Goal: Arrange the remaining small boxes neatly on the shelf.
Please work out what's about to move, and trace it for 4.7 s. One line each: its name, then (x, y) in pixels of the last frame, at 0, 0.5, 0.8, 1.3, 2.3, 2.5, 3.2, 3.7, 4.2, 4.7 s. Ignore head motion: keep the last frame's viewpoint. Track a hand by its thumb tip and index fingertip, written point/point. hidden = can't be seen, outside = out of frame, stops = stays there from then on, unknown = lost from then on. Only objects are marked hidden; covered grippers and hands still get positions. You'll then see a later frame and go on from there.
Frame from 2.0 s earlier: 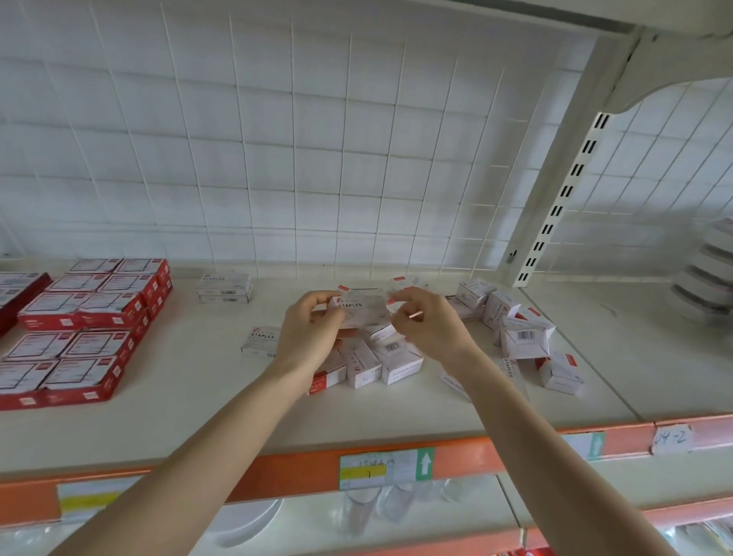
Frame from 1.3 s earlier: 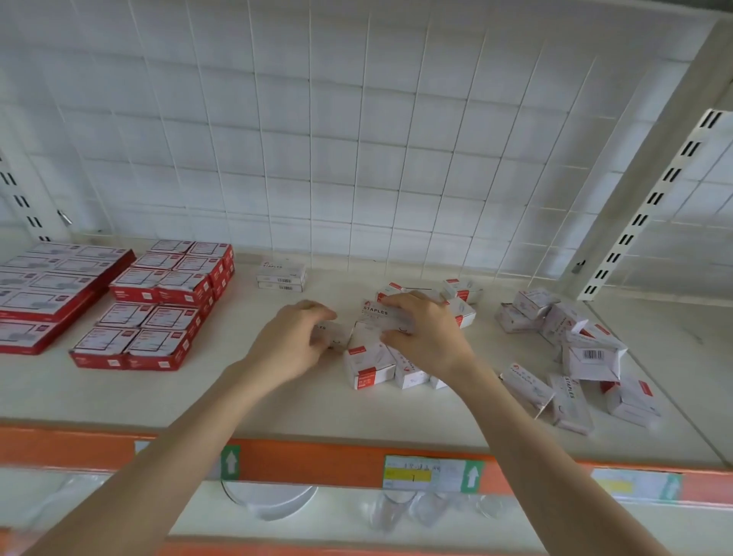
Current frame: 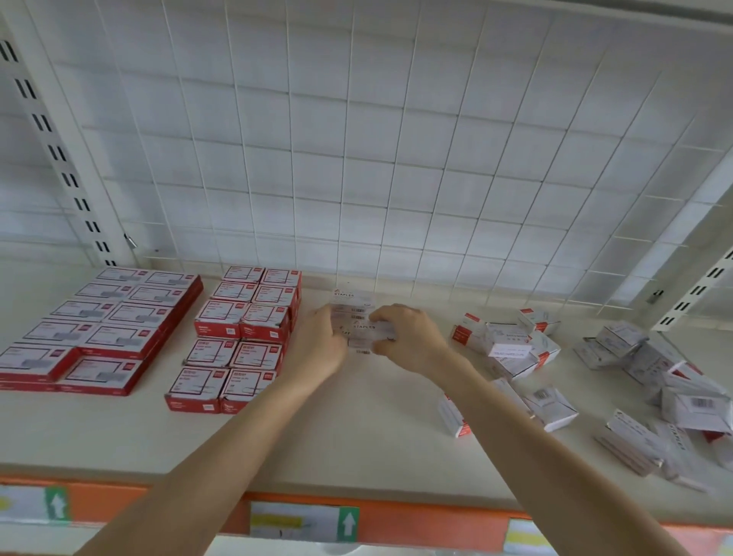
white staples box: (369, 331) (364, 332) (366, 333) (365, 328) (405, 328) (405, 331) (406, 333) (405, 334) (391, 320) (352, 318)
white staples box: (362, 346) (355, 343) (358, 343) (363, 341) (345, 325) (346, 323) (350, 323) (351, 323) (349, 322) (349, 330)
left hand: (330, 331)/(344, 308) (327, 321)/(347, 314) (332, 324)/(355, 307) (348, 339)/(350, 312) (378, 367)/(358, 326) (378, 362)/(360, 325) (382, 366)/(366, 326) (382, 366)/(366, 327) (375, 368)/(352, 326) (353, 367)/(321, 330)
right hand: (373, 341)/(368, 314) (385, 314)/(374, 322) (392, 322)/(370, 322) (375, 314)/(373, 296) (409, 333)/(410, 308) (410, 336)/(410, 311) (409, 342)/(409, 316) (409, 342)/(408, 316) (397, 328)/(398, 301) (357, 329)/(361, 303)

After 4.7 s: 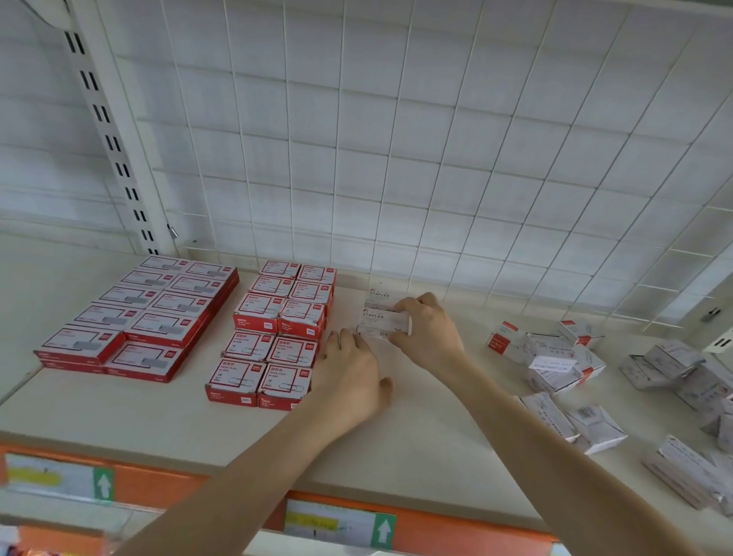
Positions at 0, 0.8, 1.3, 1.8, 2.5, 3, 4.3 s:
white staples box: outside outside outside outside outside outside (719, 467)
small white box: (687, 472) (687, 472) (687, 472) (687, 472) (687, 472) (683, 455) hidden
left hand: (387, 370)/(355, 330) (393, 368)/(362, 313) (392, 363)/(365, 314) (441, 358)/(430, 302) (707, 481)/(708, 433) (721, 500)/(715, 467) (668, 445)/(686, 428)
right hand: (392, 331)/(396, 304) (401, 328)/(405, 308) (403, 326)/(406, 307) (481, 337)/(484, 313) (729, 487)/(708, 459) outside (718, 435)/(686, 439)

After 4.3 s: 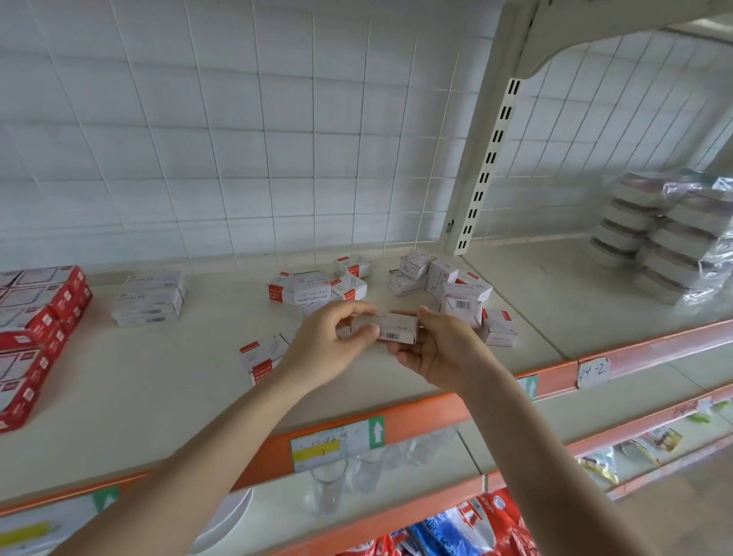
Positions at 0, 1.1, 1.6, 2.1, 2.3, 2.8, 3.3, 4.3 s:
white staples box: (386, 327) (158, 349) (147, 342) (141, 334) stops
white paper clip box: (304, 342) (304, 342) (304, 342) (304, 342) (304, 342) (304, 342) (304, 342) (295, 359)
left hand: (376, 326)/(385, 308) (153, 351)/(138, 314) (144, 365)/(148, 330) (159, 378)/(147, 334) (160, 374)/(147, 329) (157, 373)/(144, 327) (153, 371)/(145, 325) (267, 360)/(266, 324)
right hand: (413, 307)/(387, 317) (171, 355)/(187, 333) (164, 346)/(174, 334) (177, 337)/(172, 324) (176, 334)/(170, 324) (167, 343)/(168, 333) (168, 339)/(164, 323) (289, 346)/(284, 342)

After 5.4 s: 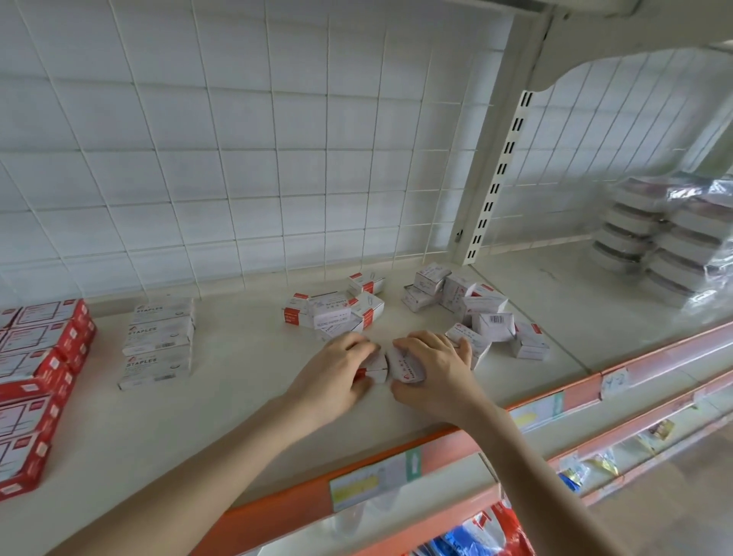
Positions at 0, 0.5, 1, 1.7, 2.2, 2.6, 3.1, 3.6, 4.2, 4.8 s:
small white box: (468, 342) (504, 342) stops
red and white small box: (371, 366) (421, 339) (408, 344) stops
white paper clip box: (405, 363) (444, 350) (441, 353) (444, 359) stops
white paper clip box: (330, 308) (330, 308) (345, 319) (292, 358) (282, 364) (294, 357) (309, 349) (278, 363) (274, 356) (247, 317)
white paper clip box: (341, 329) (341, 329) (340, 335) (337, 344) (334, 344) (334, 344) (334, 344) (328, 341) (308, 356) (311, 355)
red and white small box: (298, 310) (298, 310) (298, 310) (298, 310) (295, 315) (356, 300) (386, 311) (394, 311) stops
left hand: (372, 369)/(382, 335) (413, 345)/(419, 318) (358, 321)/(337, 291) (296, 364)/(295, 331) (286, 339)/(286, 315) (313, 335)/(312, 312) (328, 345)/(323, 316) (282, 371)/(271, 344) (272, 371)/(278, 327) (266, 320)/(270, 311)
right hand: (394, 384)/(392, 340) (431, 366)/(429, 326) (426, 362)/(430, 328) (344, 346)/(337, 317) (282, 308)/(274, 296) (348, 299)/(345, 296) (381, 310)/(376, 298) (329, 354)/(306, 330) (290, 375)/(271, 340) (260, 347)/(256, 313)

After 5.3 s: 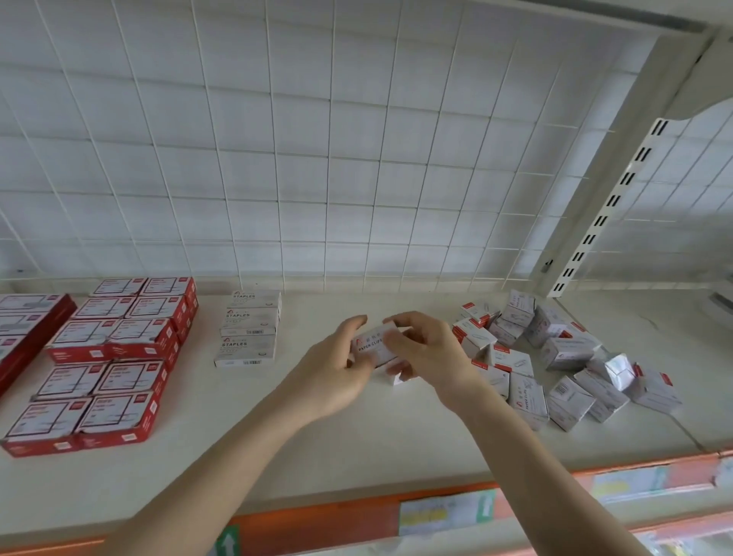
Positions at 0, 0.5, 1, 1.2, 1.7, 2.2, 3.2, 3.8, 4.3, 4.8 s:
white paper clip box: (376, 345) (339, 370) (351, 357) (354, 329) (347, 319) (339, 309) stops
white paper clip box: (400, 375) (400, 375) (401, 363) (402, 363) (392, 328) (376, 307) stops
left hand: (379, 351)/(370, 304) (334, 371)/(326, 342) (331, 353)/(348, 330) (334, 325)/(352, 307) (368, 355)/(357, 309) (358, 339)/(349, 296) (360, 335)/(350, 294) (372, 360)/(360, 332) (421, 386)/(411, 356) (515, 385)/(510, 357)
right hand: (382, 332)/(378, 326) (402, 356)/(396, 323) (398, 373)/(383, 340) (398, 370)/(382, 340) (393, 332)/(383, 306) (381, 309)/(373, 289) (371, 309)/(366, 288) (394, 339)/(386, 311) (450, 384)/(445, 355) (542, 388)/(537, 373)

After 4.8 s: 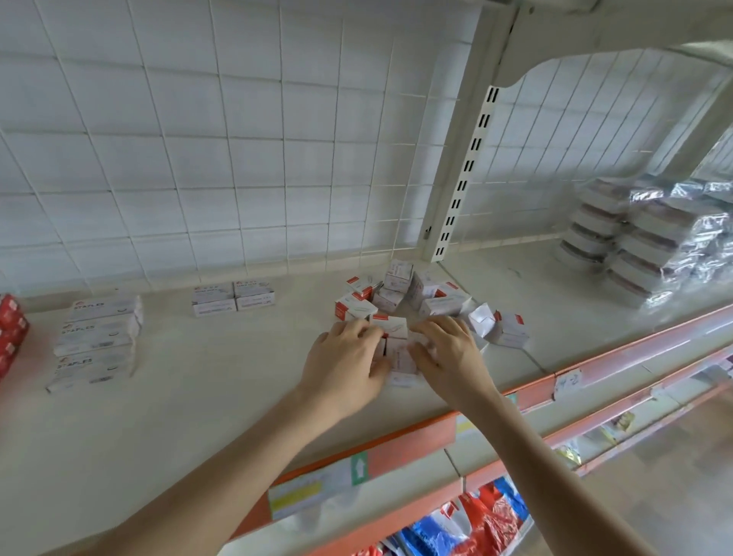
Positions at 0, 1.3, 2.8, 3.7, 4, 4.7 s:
white paper clip box: (401, 361) (418, 339) (434, 345) (381, 366) (359, 382) (264, 389)
white box with barcode: hidden hidden hidden (454, 341) (438, 357) (353, 337)
left hand: (386, 349)/(384, 324) (413, 309)/(410, 332) (433, 362)/(433, 315) (399, 373)/(384, 332) (375, 391)/(359, 348) (272, 387)/(260, 347)
right hand: (414, 347)/(412, 335) (442, 323)/(427, 325) (447, 356)/(436, 334) (457, 347)/(469, 314) (439, 367)/(438, 337) (343, 358)/(337, 325)

